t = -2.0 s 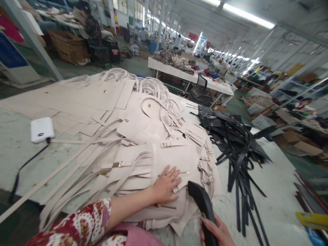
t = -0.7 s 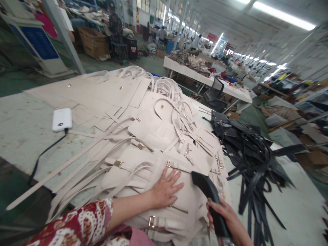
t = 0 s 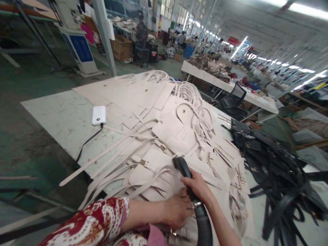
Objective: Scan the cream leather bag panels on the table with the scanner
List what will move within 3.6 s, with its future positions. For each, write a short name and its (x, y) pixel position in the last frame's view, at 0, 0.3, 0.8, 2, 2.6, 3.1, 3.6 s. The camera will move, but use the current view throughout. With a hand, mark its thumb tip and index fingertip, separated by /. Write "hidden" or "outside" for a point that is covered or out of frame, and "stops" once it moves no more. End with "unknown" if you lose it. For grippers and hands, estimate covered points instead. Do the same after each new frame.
black handheld scanner with hose: (186, 174) (194, 162) (213, 199) outside outside outside outside
cream leather bag panel with buckles: (182, 202) (181, 197) (186, 193) (205, 196) (210, 203) (213, 170) (190, 186)
left hand: (177, 227)/(185, 219) (177, 226)/(186, 215) (197, 207)/(201, 210) (183, 172)/(185, 158) (183, 169)/(182, 167) (192, 196)/(200, 201) (171, 209)/(177, 211)
right hand: (174, 183)/(172, 177) (179, 170)/(181, 165) (195, 214)/(203, 202) outside outside unknown

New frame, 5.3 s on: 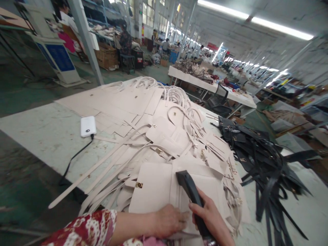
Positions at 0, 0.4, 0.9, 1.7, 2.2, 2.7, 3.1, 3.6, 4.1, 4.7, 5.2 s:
black handheld scanner with hose: (191, 191) (182, 164) (185, 185) (194, 238) (192, 222) (189, 216) (194, 225) (207, 224) (191, 221) (197, 200) (183, 231)
cream leather bag panel with buckles: hidden (177, 193) (177, 197) (186, 178) (184, 173) (184, 172) (184, 175) (185, 171) (185, 171) (184, 170) (180, 171)
right hand: (182, 206)/(183, 190) (169, 174)/(173, 163) (173, 198)/(177, 185) outside/(187, 237) (178, 245)/(187, 220) (176, 235)/(185, 211) outside/(189, 216) (190, 243)/(201, 220) (177, 245)/(187, 218) (183, 219)/(194, 201) outside/(177, 229)

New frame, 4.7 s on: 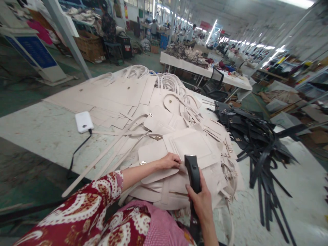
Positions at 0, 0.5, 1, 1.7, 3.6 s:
black handheld scanner with hose: (194, 174) (182, 200) (172, 196) (197, 202) (220, 180)
cream leather bag panel with buckles: (180, 152) (177, 152) (180, 155) (180, 156) (178, 162)
left hand: (171, 171)/(172, 173) (147, 179)/(153, 181) (154, 180)/(156, 181) (167, 178)/(172, 186) (169, 183)/(167, 183)
right hand: (181, 191)/(191, 176) (175, 224)/(178, 200) (165, 219)/(165, 192) (190, 224)/(191, 200) (204, 188)/(211, 176)

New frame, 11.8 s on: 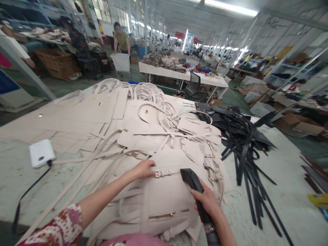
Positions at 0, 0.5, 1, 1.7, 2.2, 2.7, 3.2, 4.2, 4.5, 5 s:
black handheld scanner with hose: (194, 184) (192, 180) (167, 197) (165, 187) (167, 203) (160, 196) (160, 196) (166, 187) (163, 201) (162, 196)
cream leather bag panel with buckles: (164, 196) (164, 195) (173, 191) (167, 198) (173, 199) (172, 197) (172, 199) (173, 201) stops
left hand: (144, 179)/(146, 174) (141, 178)/(141, 175) (131, 184)/(138, 179) (134, 186)/(138, 183) (141, 188)/(142, 186) (139, 189)/(142, 188) (138, 189)/(142, 188) (139, 190)/(141, 190) (139, 191)/(143, 191) (138, 192)/(140, 192)
right hand: (182, 193)/(186, 180) (180, 189)/(187, 177) (157, 222)/(161, 192) (151, 208)/(159, 183) (155, 228)/(164, 200) (151, 223)/(155, 195) (150, 219)/(157, 192) (152, 210)/(162, 186) (151, 229)/(158, 198) (150, 224)/(158, 194)

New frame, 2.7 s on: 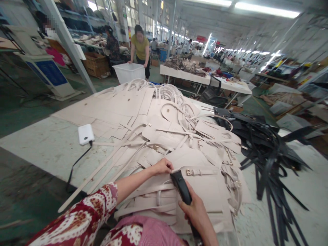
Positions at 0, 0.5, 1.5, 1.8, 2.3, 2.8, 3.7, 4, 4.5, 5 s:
black handheld scanner with hose: (181, 187) (183, 187) (189, 180) (187, 191) (186, 187) (190, 181) (204, 201) (235, 221) (199, 218) (194, 223)
cream leather bag panel with buckles: (194, 190) (194, 192) (195, 193) (196, 194) (195, 194) (193, 194) (192, 177) (192, 172) (188, 164) (186, 164)
right hand: (174, 207)/(176, 185) (174, 203)/(179, 183) (177, 196)/(184, 179) (177, 210)/(181, 188) (175, 207)/(180, 185) (177, 196)/(185, 180) (192, 217)/(201, 200) (217, 234)/(230, 224) (189, 238)/(191, 212) (189, 245)/(189, 216)

